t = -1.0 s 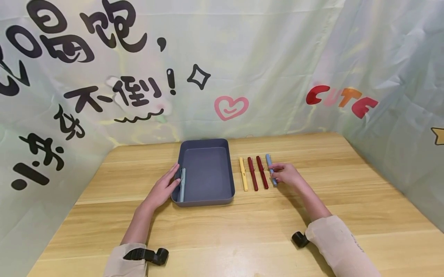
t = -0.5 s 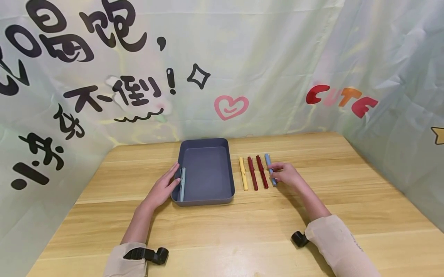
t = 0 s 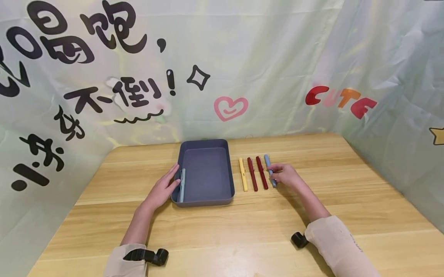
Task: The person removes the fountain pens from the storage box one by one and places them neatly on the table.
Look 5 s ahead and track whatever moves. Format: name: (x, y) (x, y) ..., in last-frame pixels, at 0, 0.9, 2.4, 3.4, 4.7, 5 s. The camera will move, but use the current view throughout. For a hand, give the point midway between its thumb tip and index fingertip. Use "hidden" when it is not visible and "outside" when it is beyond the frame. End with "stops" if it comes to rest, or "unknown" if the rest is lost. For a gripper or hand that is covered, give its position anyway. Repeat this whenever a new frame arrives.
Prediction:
right hand: (273, 172) (274, 170) (237, 167) (197, 177) (183, 190) (182, 193)

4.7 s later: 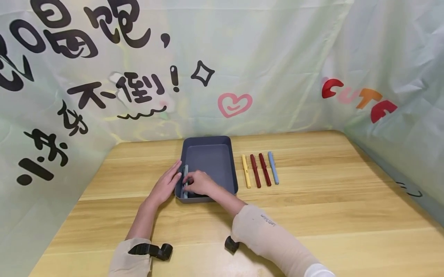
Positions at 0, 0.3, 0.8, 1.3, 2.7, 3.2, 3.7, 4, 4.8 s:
gray-green fountain pen: (186, 181) (188, 181) (191, 181) (193, 179) (208, 173) (222, 168) (232, 167) (236, 166) (249, 164)
right hand: (186, 187) (186, 190) (189, 187) (193, 184) (208, 176) (223, 171) (233, 169) (236, 168) (251, 166)

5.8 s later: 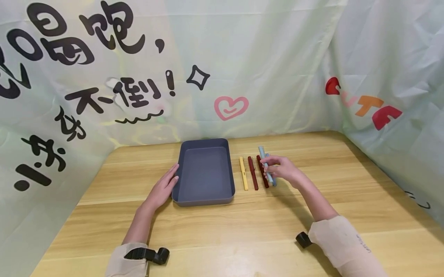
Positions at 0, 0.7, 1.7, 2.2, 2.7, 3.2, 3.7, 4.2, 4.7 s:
gray-green fountain pen: (266, 165) (273, 165) (280, 167) stops
right hand: (268, 165) (276, 165) (283, 167) (283, 169) (284, 168) (285, 169) stops

